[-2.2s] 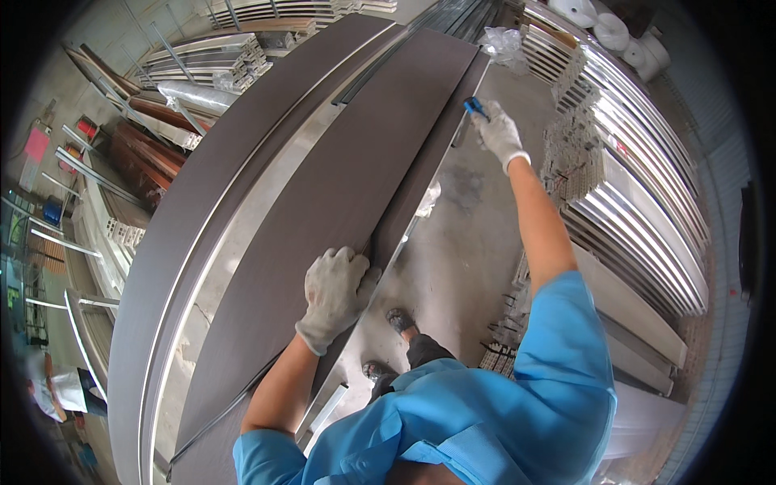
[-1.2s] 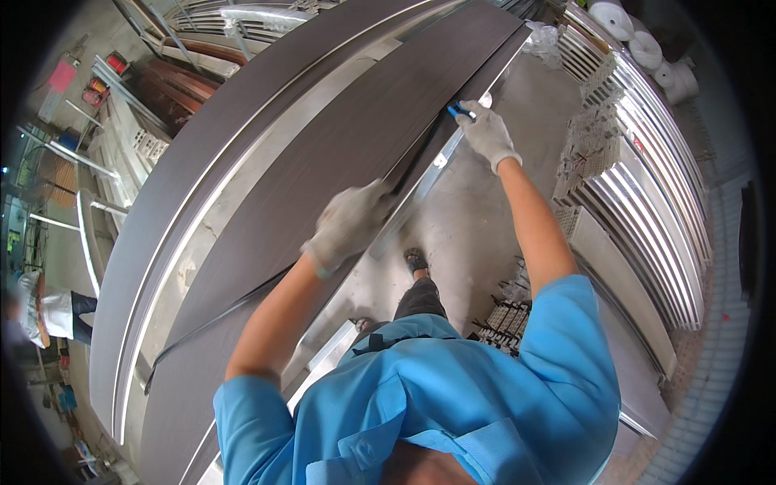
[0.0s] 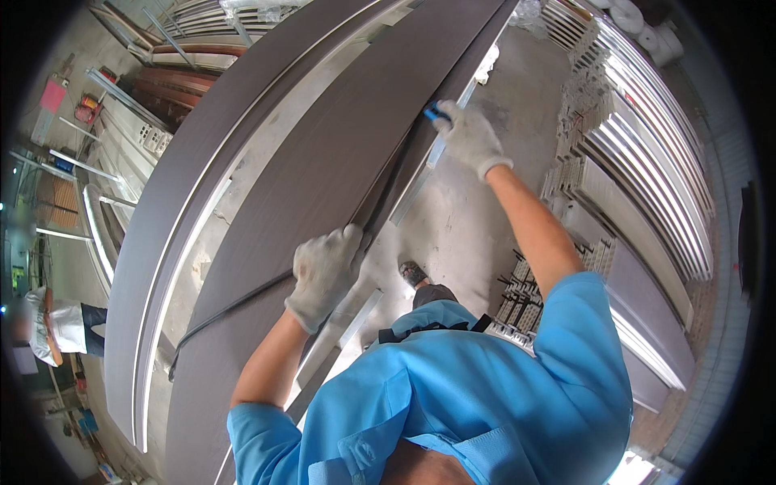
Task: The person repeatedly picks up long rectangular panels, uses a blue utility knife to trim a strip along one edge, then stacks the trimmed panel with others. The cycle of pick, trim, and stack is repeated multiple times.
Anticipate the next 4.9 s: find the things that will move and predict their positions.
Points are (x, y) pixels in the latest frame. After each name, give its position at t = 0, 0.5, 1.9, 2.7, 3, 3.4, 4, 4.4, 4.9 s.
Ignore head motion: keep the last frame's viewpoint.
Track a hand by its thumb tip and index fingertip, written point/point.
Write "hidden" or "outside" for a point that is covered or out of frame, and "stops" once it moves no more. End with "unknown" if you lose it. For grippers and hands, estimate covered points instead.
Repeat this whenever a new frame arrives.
blue utility knife: (436, 115) (399, 169) (313, 331) (318, 313) (344, 267) (294, 358) (250, 439) (263, 426) (281, 382)
black rubber strip: (291, 276) (268, 349) (232, 367) (233, 472) (228, 464) (199, 460) (211, 466) outside outside
left hand: (362, 243)/(349, 248) (268, 348)/(267, 345) (286, 375)/(283, 368) (238, 476)/(233, 472) (237, 473)/(231, 471) (239, 469)/(231, 466) (211, 470)/(212, 464) outside outside
right hand: (437, 122)/(440, 108) (399, 176)/(403, 156) (309, 340)/(316, 314) (321, 325)/(328, 296) (342, 280)/(352, 254) (291, 367)/(299, 347) (251, 446)/(250, 431) (262, 432)/(260, 417) (276, 390)/(284, 371)

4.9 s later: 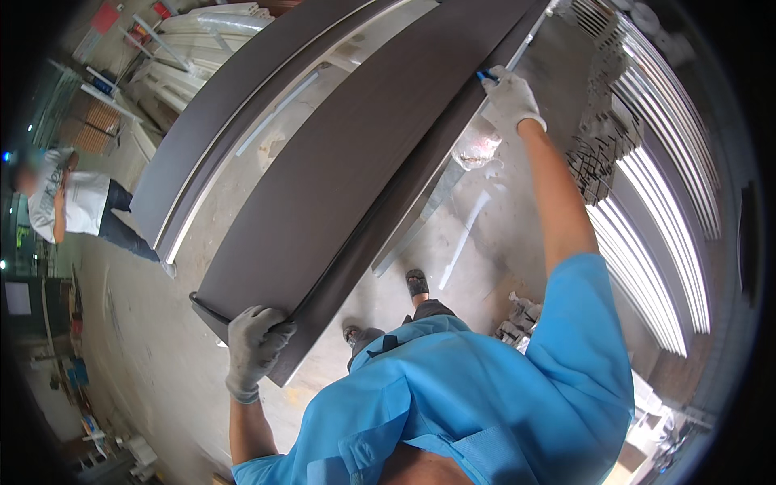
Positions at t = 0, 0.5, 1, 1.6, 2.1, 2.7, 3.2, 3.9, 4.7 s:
blue utility knife: (487, 78) (384, 227) (397, 216) (404, 208) (377, 243) (302, 352) (307, 347) (291, 400) (316, 394)
black rubber strip: (230, 321) (239, 309) (277, 366) (273, 360) (273, 368) (281, 358) (275, 346) (266, 365) (293, 343)
left hand: (294, 327)/(284, 321) (307, 315)/(298, 310) (277, 371)/(277, 368) (277, 362)/(271, 356) (280, 369)/(275, 363) (285, 362)/(284, 354) (279, 353)/(278, 344) (281, 397)/(285, 388) (286, 357)/(298, 350)
right hand: (485, 80)/(489, 71) (384, 231)/(392, 206) (392, 224)/(401, 199) (399, 217)/(408, 190) (373, 253)/(383, 228) (302, 367)/(310, 345) (303, 362)/(312, 344) (290, 406)/(296, 395) (318, 408)/(328, 403)

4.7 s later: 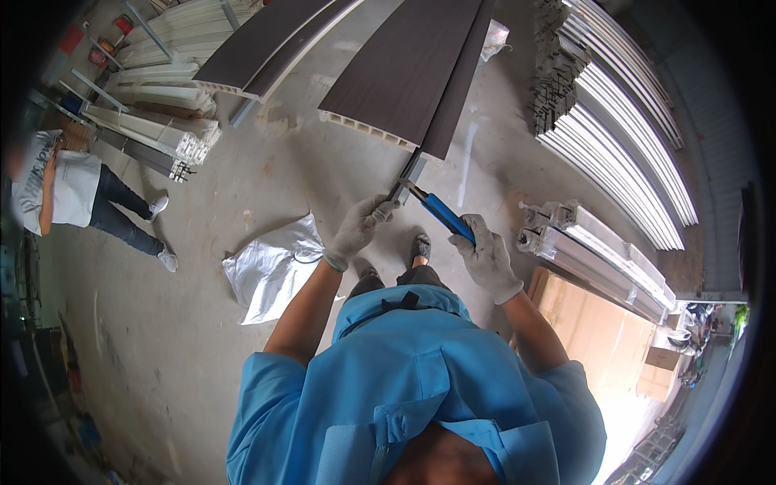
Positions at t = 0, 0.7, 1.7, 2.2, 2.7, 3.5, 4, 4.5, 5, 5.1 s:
blue utility knife: (446, 217) (491, 234) hidden (663, 28) outside (544, 16) (597, 69) (601, 67) (603, 59) (603, 58)
black rubber strip: (395, 190) (319, 203) outside outside outside hidden hidden (455, 49) stops
left hand: (392, 206)/(396, 206) (323, 204)/(332, 195) (320, 121)/(321, 113) outside outside outside outside outside outside outside
right hand: (452, 236)/(461, 224) (493, 249)/(499, 252) unknown

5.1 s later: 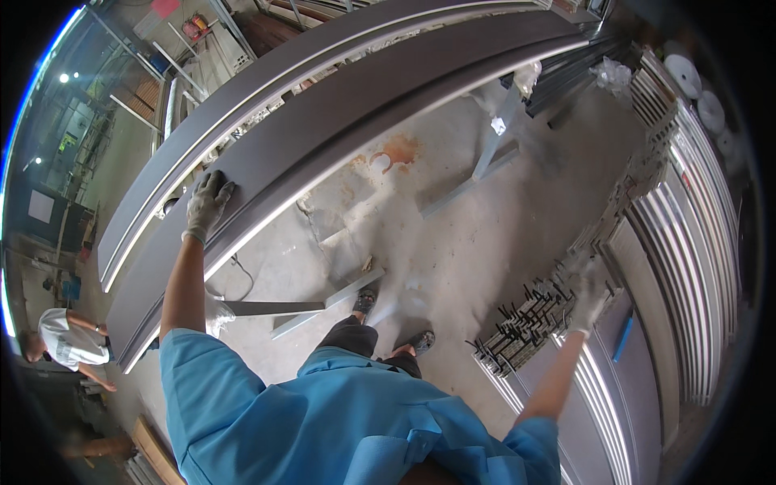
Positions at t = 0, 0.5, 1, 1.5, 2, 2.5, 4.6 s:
long dark brown panel: (297, 139) (302, 128) (288, 210) (282, 232) (363, 316) (504, 326) outside
left hand: (230, 185)/(217, 172) (253, 147)/(256, 147) (285, 134)/(300, 133) (242, 189)/(236, 161) (339, 358)/(307, 297) (399, 448)/(375, 398) outside
right hand: (582, 276)/(592, 271) (426, 158)/(428, 157) (454, 103)/(448, 108) (461, 113)/(446, 112) (602, 201)/(581, 169) (732, 288)/(725, 246) unknown

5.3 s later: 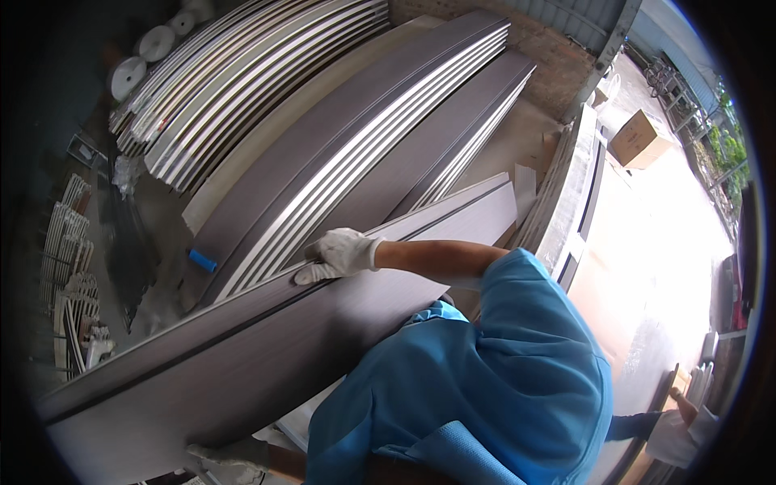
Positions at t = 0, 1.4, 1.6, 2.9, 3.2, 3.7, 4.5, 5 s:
long dark brown panel: (279, 346) (458, 155) (457, 147) (420, 185) (445, 162) (459, 151) (459, 124) (461, 133)
left hand: (192, 446)/(186, 430) (410, 236)/(401, 247) (415, 223)/(405, 231) (416, 198)/(429, 216) (429, 207)/(434, 222) (407, 231)/(418, 234) (433, 158)/(411, 153) (431, 158)/(412, 152)
right hand: (303, 286)/(312, 264) (446, 121)/(451, 123) (445, 116)/(448, 118) (447, 112)/(449, 110) (480, 93)/(482, 89) (499, 114)/(505, 127) (461, 106)/(458, 102) (505, 122)/(508, 127)

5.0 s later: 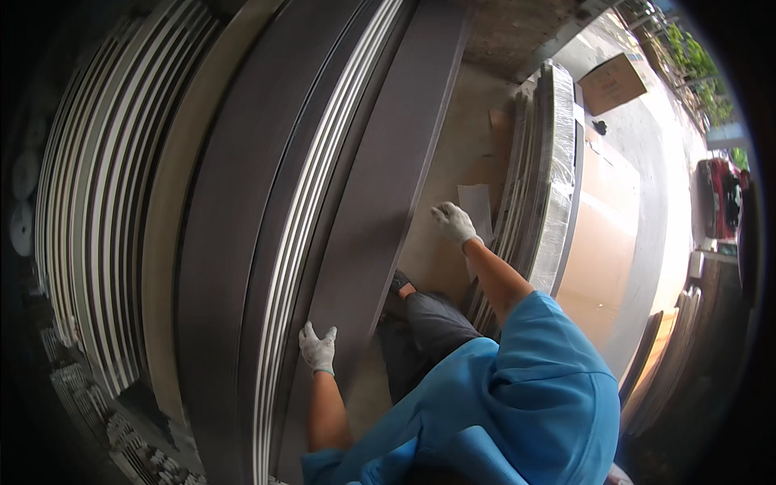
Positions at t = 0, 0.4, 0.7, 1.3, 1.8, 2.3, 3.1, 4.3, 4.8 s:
long dark brown panel: (364, 236) (378, 187) (400, 126) (437, 46) (441, 26) (430, 41) (446, 10) (442, 23) (442, 23)
left hand: (334, 330)/(307, 322) (347, 300)/(335, 298) (398, 210)/(383, 214) (446, 15)/(432, 14) (456, 24)/(443, 27) (457, 25)/(445, 27) (460, 21)/(448, 15) (440, 33)/(429, 33) (444, 43)/(434, 45)
right hand: (433, 211)/(439, 207) (493, 231)/(495, 239) (514, 149)/(513, 158) (499, 64)/(493, 76) (478, 65)/(466, 80) (462, 52)/(442, 64) (472, 55)/(464, 70) (544, 69)/(542, 79) (544, 72)/(547, 77)

